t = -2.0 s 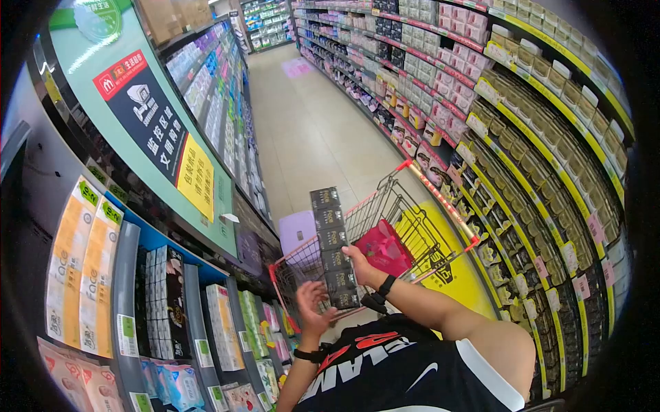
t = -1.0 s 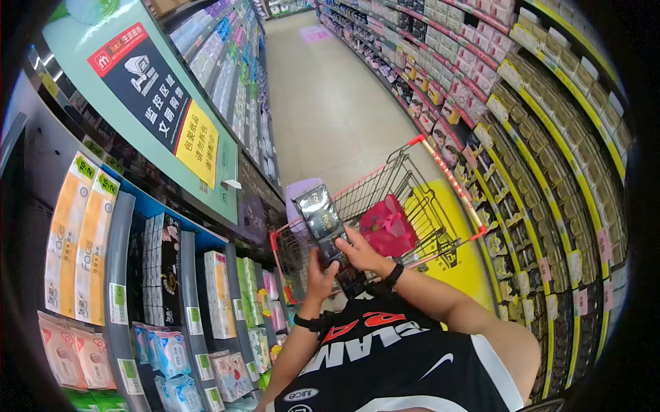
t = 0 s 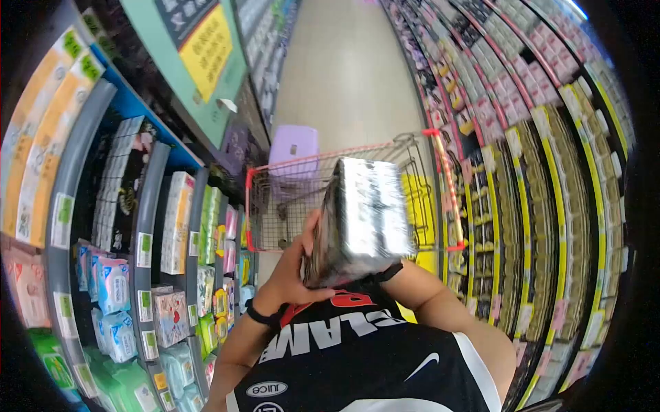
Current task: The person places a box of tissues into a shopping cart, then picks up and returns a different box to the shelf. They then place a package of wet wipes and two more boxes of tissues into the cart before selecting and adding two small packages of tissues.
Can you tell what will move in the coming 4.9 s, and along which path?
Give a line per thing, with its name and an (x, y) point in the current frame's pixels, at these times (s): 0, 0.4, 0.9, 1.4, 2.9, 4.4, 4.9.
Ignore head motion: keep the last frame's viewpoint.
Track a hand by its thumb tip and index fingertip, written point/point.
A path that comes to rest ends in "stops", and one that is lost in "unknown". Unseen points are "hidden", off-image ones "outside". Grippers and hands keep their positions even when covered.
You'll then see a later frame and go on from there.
long black multipack of pocket tissues: (356, 225) (387, 317) (404, 316) (375, 203) stops
left hand: (330, 296)/(321, 244) (335, 328)/(346, 269) (347, 317)/(345, 265) (329, 266)/(307, 229) (166, 250)/(162, 241) (161, 243)/(159, 233) (162, 245)/(161, 234)
right hand: (343, 224)/(308, 224) (381, 325)/(319, 250) (420, 296)/(345, 235) (384, 203)/(383, 184) (412, 179)/(379, 170) (410, 183)/(381, 172) (407, 187)/(379, 176)

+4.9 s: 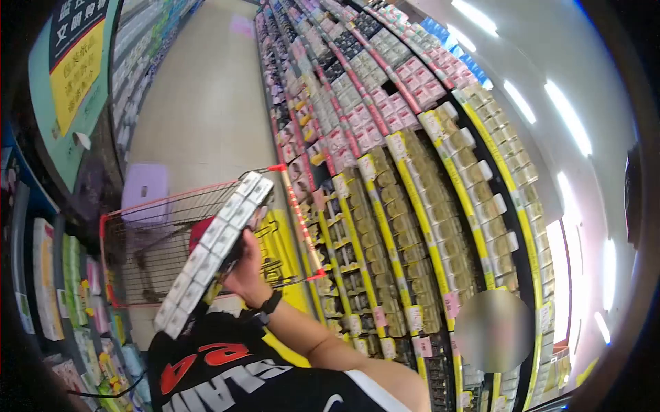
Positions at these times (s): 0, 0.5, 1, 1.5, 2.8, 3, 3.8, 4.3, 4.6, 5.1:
long black multipack of pocket tissues: (214, 254) (210, 257) (206, 257) (227, 221) (213, 272) (212, 272) (225, 255) (212, 260) (173, 239) (180, 251)
right hand: (245, 231)/(215, 222) (246, 235)/(218, 224) (240, 236)/(216, 226) (214, 247)/(195, 234) (235, 254)/(217, 246) (236, 254)/(217, 249) (242, 251)/(220, 237) (256, 240)/(210, 232) (198, 236)/(189, 219) (215, 222)/(183, 221)

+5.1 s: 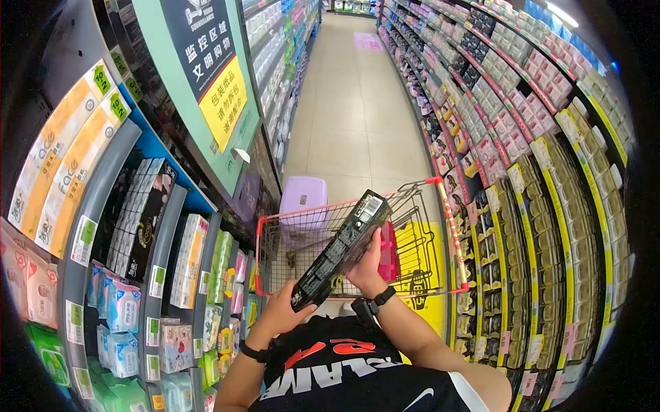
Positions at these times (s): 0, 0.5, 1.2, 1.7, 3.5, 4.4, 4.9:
long black multipack of pocket tissues: (341, 250) (312, 263) (300, 270) (280, 259) stops
left hand: (315, 306)/(300, 283) (285, 287)/(292, 287) (294, 287)/(294, 306) (252, 291)/(252, 294) (273, 360)/(268, 358) (260, 393)/(259, 390) (262, 390)/(263, 388)
right hand: (377, 228)/(347, 224) (333, 255)/(326, 254) (307, 285)/(304, 286) (273, 278)/(281, 274) (276, 281)/(279, 280) (228, 249)/(226, 245) (151, 265)/(115, 244)

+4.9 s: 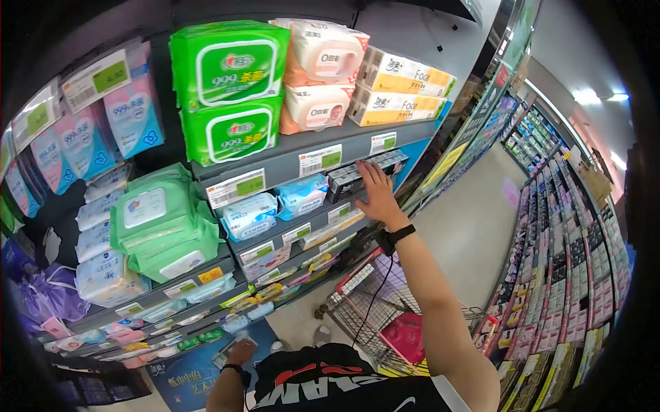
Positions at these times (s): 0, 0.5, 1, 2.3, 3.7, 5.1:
long black multipack of pocket tissues: (368, 172) (373, 190) (379, 315) (418, 332) (431, 330) (420, 311)
left hand: (252, 348)/(252, 347) (246, 375)/(247, 376) (258, 358)/(263, 350) (411, 364)/(404, 345) (424, 366)/(422, 358) (419, 341)/(415, 322)
right hand: (359, 201)/(362, 164) (381, 209)/(379, 187) (410, 302)/(407, 295) (449, 326)/(436, 322) (458, 335)/(454, 326) (439, 324)/(434, 315)

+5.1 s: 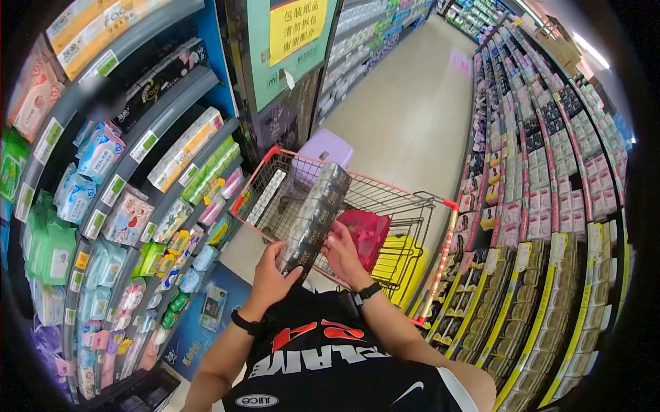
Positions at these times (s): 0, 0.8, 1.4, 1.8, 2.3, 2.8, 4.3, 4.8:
long black multipack of pocket tissues: (313, 219) (304, 198) (302, 220) (299, 221) (279, 200) (278, 198) (284, 204) (282, 207)
left hand: (299, 269)/(282, 243) (275, 219)/(270, 196) (283, 214)/(284, 207) (289, 223)/(286, 212) (265, 217)/(267, 201) (263, 209)/(264, 201) (277, 220)/(277, 220) (276, 212)/(282, 211)
right hand: (330, 237)/(328, 223) (293, 198)/(299, 203) (298, 217)/(302, 222) (307, 253)/(309, 255) (303, 251)/(306, 254) (300, 253)/(303, 255) (297, 253)/(301, 255) (283, 247)/(292, 245)

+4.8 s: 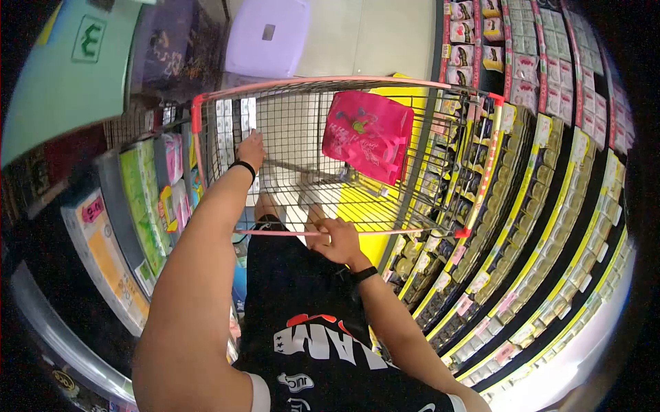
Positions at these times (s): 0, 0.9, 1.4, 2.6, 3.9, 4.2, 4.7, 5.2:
long black multipack of pocket tissues: (247, 132) (239, 127) (250, 152) stops
long black multipack of pocket tissues: hidden hidden hidden hidden hidden outside (324, 343) (303, 356)
left hand: (253, 160)/(258, 151) (249, 170)/(255, 147) (280, 262)/(258, 253) unknown
right hand: (313, 244)/(319, 228) (319, 244)/(323, 224) (336, 243)/(335, 222) (339, 241)/(347, 227) (334, 253)/(337, 233) (338, 269)/(338, 248) (326, 327)/(300, 317) (324, 348)/(300, 335)

